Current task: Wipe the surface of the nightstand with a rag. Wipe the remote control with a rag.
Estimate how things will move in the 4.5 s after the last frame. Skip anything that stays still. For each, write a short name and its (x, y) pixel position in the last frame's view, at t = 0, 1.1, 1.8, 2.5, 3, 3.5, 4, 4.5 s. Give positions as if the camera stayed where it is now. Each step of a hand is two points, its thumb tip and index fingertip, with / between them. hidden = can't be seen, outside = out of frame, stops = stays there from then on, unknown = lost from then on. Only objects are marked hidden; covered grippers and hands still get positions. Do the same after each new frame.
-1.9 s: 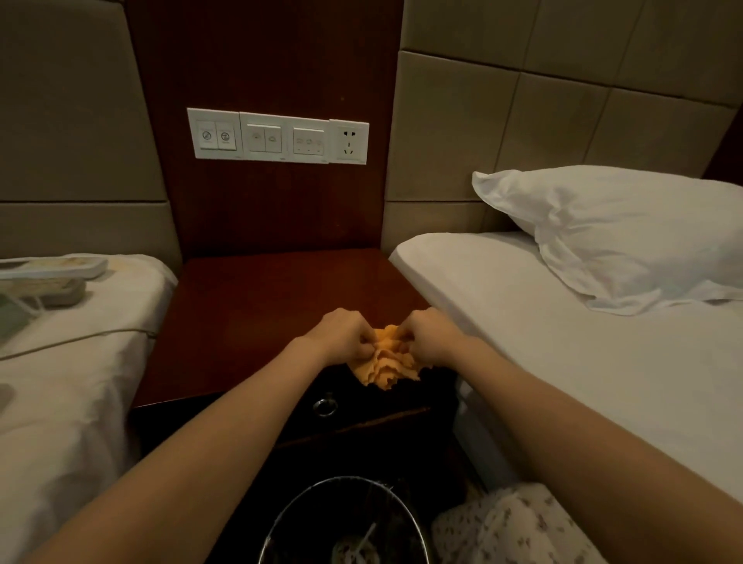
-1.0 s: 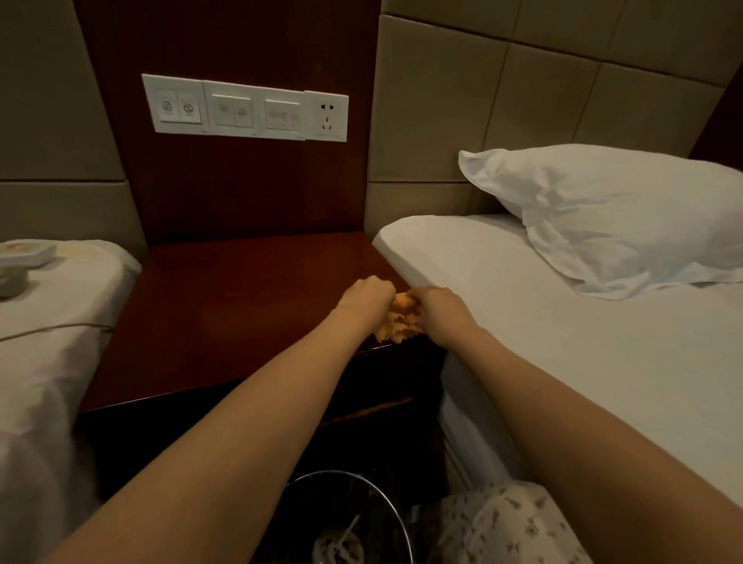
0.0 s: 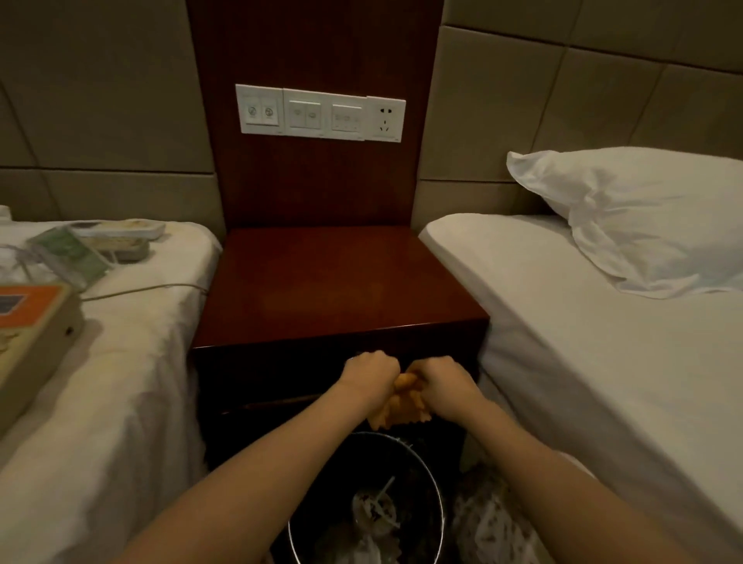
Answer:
orange rag: (402, 401) (263, 252) (229, 241) (255, 250) (384, 260) (432, 403) (384, 426) (380, 419)
white remote with display: (117, 229) (117, 229) (105, 232) (232, 248) (354, 264) (391, 388) (380, 483) (385, 479)
left hand: (387, 377)/(381, 384) (248, 244)/(244, 246) (157, 233)/(155, 212) (243, 230)/(251, 211) (371, 297)/(385, 255) (397, 373)/(396, 373) (384, 444)/(377, 442) (355, 408)/(394, 446)
right hand: (419, 383)/(410, 387) (252, 238)/(280, 251) (217, 228)/(239, 236) (251, 228)/(252, 241) (368, 256)/(354, 247) (405, 381)/(394, 376) (375, 420)/(378, 419) (373, 423)/(373, 419)

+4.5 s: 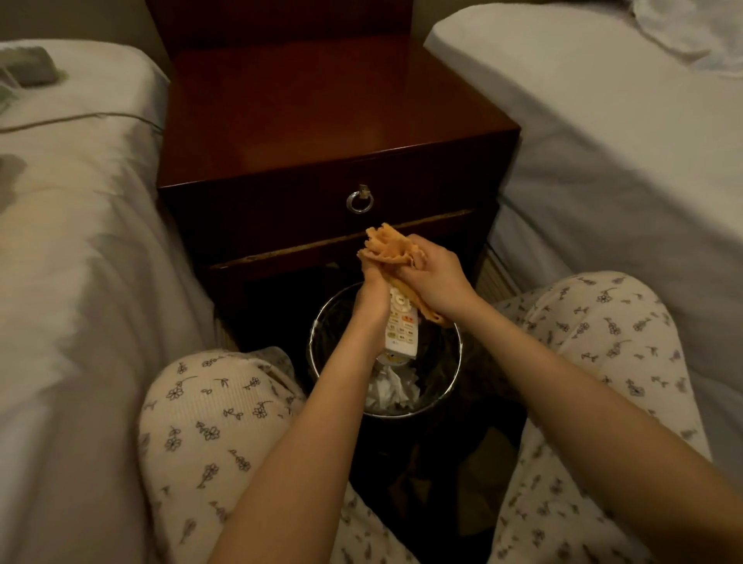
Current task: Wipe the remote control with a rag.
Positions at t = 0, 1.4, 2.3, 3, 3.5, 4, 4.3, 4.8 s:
orange rag: (395, 256) (396, 306) (427, 267) (446, 260) (447, 265) (390, 282) (421, 259) (403, 280)
white remote with display: (402, 317) (353, 304) (399, 324) (406, 327) (404, 314) (391, 331) (401, 319) (388, 315)
left hand: (366, 249)/(412, 282) (325, 283)/(359, 295) (415, 274)/(417, 312) (428, 296)/(431, 326) (403, 271)/(431, 304) (385, 278)/(408, 303) (398, 288)/(420, 313) (374, 280)/(396, 295)
right hand: (387, 261)/(386, 257) (388, 314)/(399, 312) (421, 262)/(422, 261) (436, 254)/(450, 253) (442, 262)/(444, 263) (376, 287)/(371, 278) (419, 262)/(420, 265) (391, 275)/(390, 265)

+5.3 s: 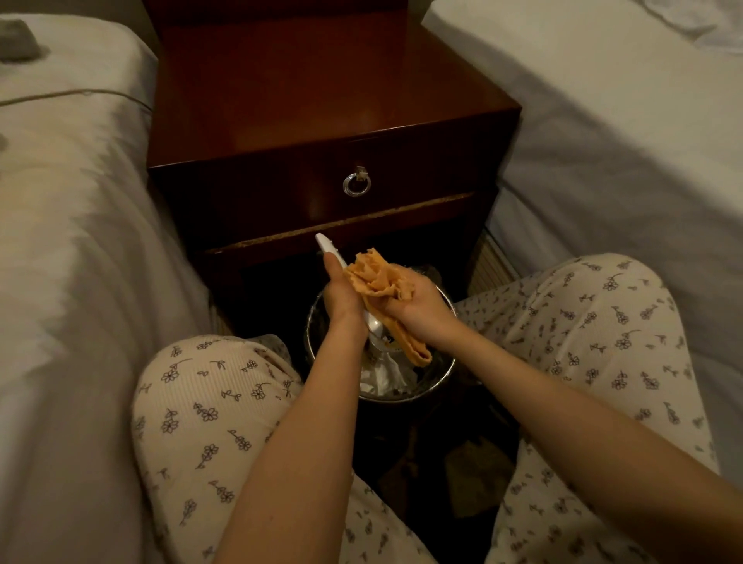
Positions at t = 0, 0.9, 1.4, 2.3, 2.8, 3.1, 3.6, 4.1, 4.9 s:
orange rag: (382, 288) (393, 281) (398, 258) (266, 48) outside outside (84, 28) (53, 25) (278, 12)
white remote with display: (340, 262) (349, 291) (362, 267) (191, 44) outside outside outside (3, 26) (3, 26)
gray TV remote: (15, 41) (15, 41) (15, 41) (15, 41) (15, 41) (15, 41) (15, 41) outside outside
left hand: (332, 251)/(371, 268) (321, 273)/(345, 281) (336, 236)/(359, 252) outside/(160, 32) outside outside outside outside outside
right hand: (364, 294)/(361, 268) (381, 270)/(378, 254) (387, 245)/(386, 235) (206, 55)/(249, 27) outside outside (23, 8)/(64, 33) (17, 4)/(41, 11) outside

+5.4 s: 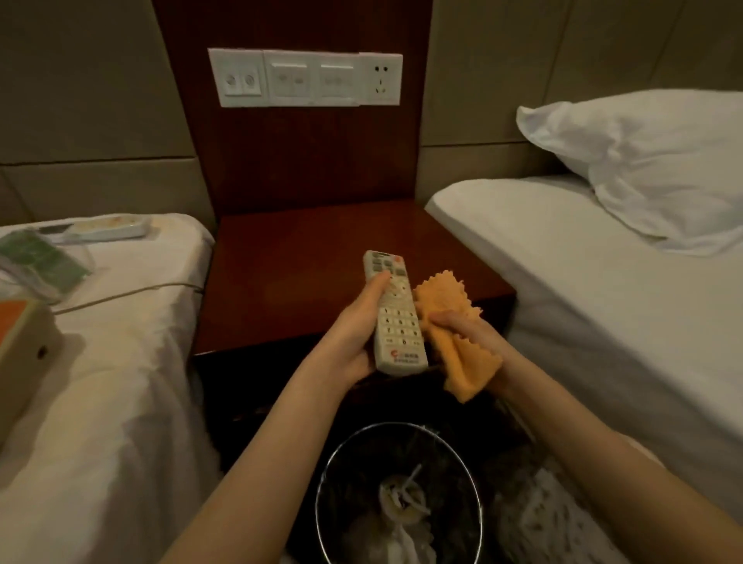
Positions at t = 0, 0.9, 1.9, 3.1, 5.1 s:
orange rag: (456, 333) (413, 363) (397, 427) (411, 377) (394, 414)
gray TV remote: (394, 312) (411, 438) (366, 423) (397, 434) (393, 451)
left hand: (388, 274)/(405, 285) (394, 388)/(415, 408) (365, 383)/(370, 408) (384, 397)/(402, 416) (373, 440)/(395, 430)
right hand: (426, 317)/(420, 325) (404, 364)/(407, 363) (385, 440)/(391, 435) (408, 378)/(412, 373) (383, 417)/(386, 412)

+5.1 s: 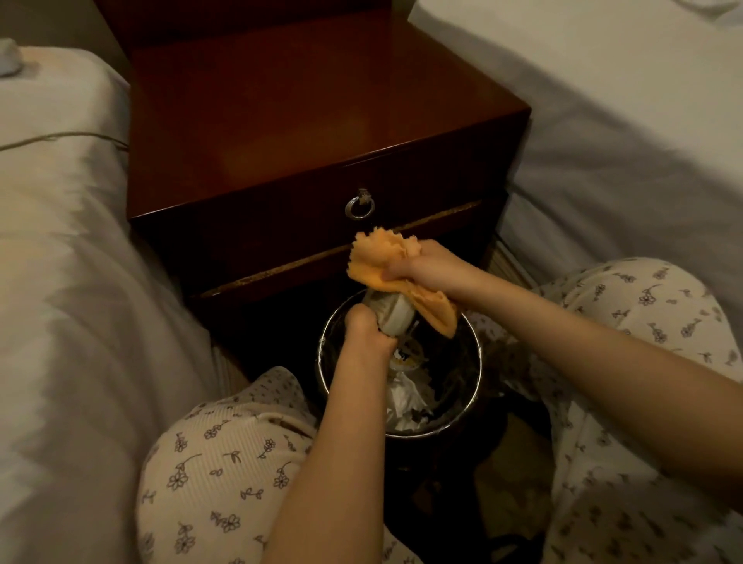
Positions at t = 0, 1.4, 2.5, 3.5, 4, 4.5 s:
orange rag: (389, 270) (427, 228) (377, 264) (374, 296) (388, 270) (384, 241)
gray TV remote: (390, 310) (421, 304) (399, 315) hidden hidden (402, 313)
left hand: (369, 301)/(391, 289) (409, 261)/(446, 297) (371, 267)/(407, 282) unknown
right hand: (378, 273)/(380, 269) (408, 226)/(425, 231) (374, 273)/(371, 269) (367, 309)/(357, 296) (368, 268)/(369, 262) (389, 250)/(392, 238)

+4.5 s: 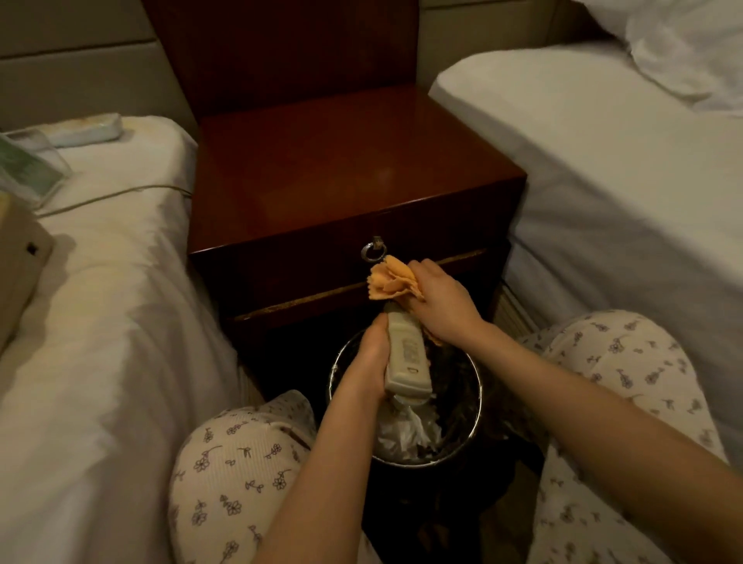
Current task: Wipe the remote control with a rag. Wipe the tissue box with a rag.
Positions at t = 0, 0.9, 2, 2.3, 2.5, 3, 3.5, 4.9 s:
orange rag: (394, 281) (306, 153) (111, 139) (104, 149) (115, 122) (217, 150) (446, 218) (439, 310)
gray TV remote: (406, 347) (266, 165) (16, 115) (40, 143) (63, 154) stops
clear tissue box with green packs: (26, 170) (26, 170) (26, 170) (26, 170) (26, 170) (104, 98) (395, 215) (379, 311)
left hand: (388, 311)/(416, 331) (219, 94)/(267, 134) outside outside (4, 103)/outside (112, 102)/(87, 96) (410, 228)/(398, 206) (398, 309)/(366, 295)
right hand: (397, 290)/(400, 279) (281, 153)/(287, 134) (68, 109)/(96, 117) (75, 115)/(109, 129) (97, 85)/(118, 98) (196, 125)/(206, 129) (434, 200)/(435, 214) (430, 289)/(431, 285)

